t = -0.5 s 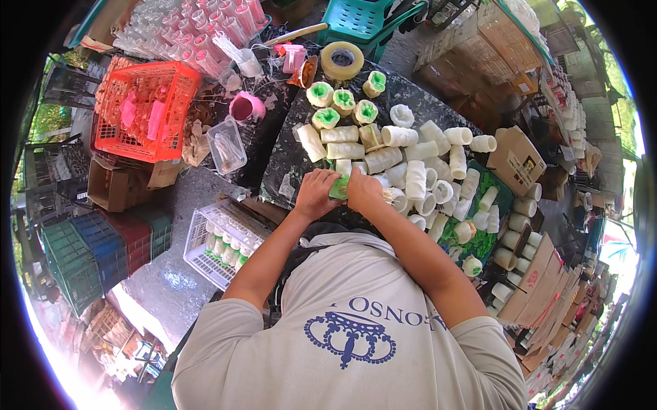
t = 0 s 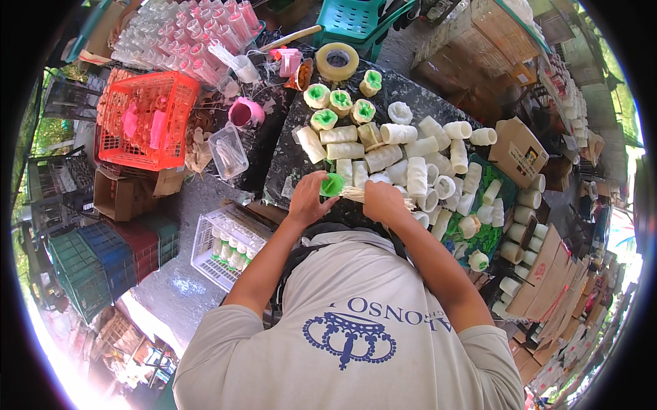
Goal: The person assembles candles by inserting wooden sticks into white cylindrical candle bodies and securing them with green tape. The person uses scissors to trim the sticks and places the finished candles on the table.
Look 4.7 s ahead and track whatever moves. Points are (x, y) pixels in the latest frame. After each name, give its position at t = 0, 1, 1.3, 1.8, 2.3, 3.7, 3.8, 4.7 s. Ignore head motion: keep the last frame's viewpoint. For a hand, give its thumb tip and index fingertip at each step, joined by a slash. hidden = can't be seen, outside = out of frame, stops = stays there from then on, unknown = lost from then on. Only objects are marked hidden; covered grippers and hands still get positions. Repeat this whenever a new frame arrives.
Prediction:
small green plastic cup: (331, 186) (324, 182) (328, 186) (328, 186) (328, 186) (328, 186) (328, 186) (344, 189)
bundle of thin pale sticks (wicks): (359, 194) (383, 213) (385, 213) (412, 214) (424, 260) (437, 265) (440, 261) (375, 204)
left hand: (336, 197)/(327, 177) (320, 185)/(318, 182) (323, 179)/(321, 176) (354, 155)/(359, 155) (401, 191)/(402, 193) (394, 172)/(398, 167) (355, 168)/(361, 160) (338, 198)/(339, 175)
right hand: (371, 204)/(372, 194) (387, 225)/(392, 215) (389, 225)/(394, 215) (409, 225)/(414, 219) (418, 267)/(423, 265) (431, 269)/(431, 268) (434, 265)/(435, 263) (384, 216)/(387, 209)

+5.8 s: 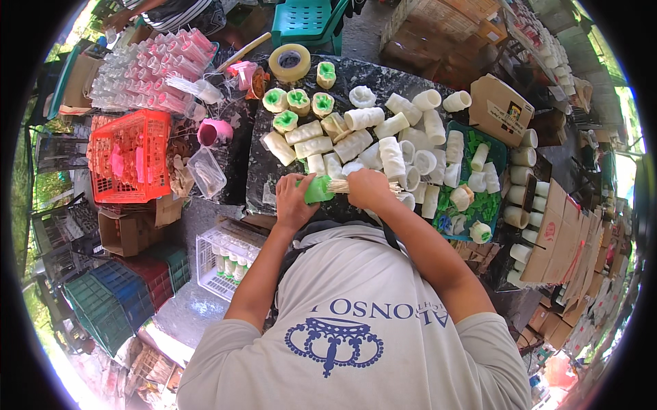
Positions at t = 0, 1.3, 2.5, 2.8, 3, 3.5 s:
small green plastic cup: (317, 189) (339, 183) (361, 181) (354, 185) (350, 179) hidden
bundle of thin pale sticks (wicks): (342, 186) (357, 178) (373, 173) (365, 174) (360, 172) (291, 179)
left hand: (316, 200)/(315, 175) (346, 195)/(341, 169) (373, 195)/(371, 168) (370, 192)/(367, 164) (365, 191)/(361, 162) (303, 189)/(285, 171)
right hand: (357, 194)/(358, 189) (365, 244)/(367, 216) (374, 204)/(413, 159) (358, 218)/(376, 167) (353, 221)/(361, 172) (354, 208)/(368, 157)

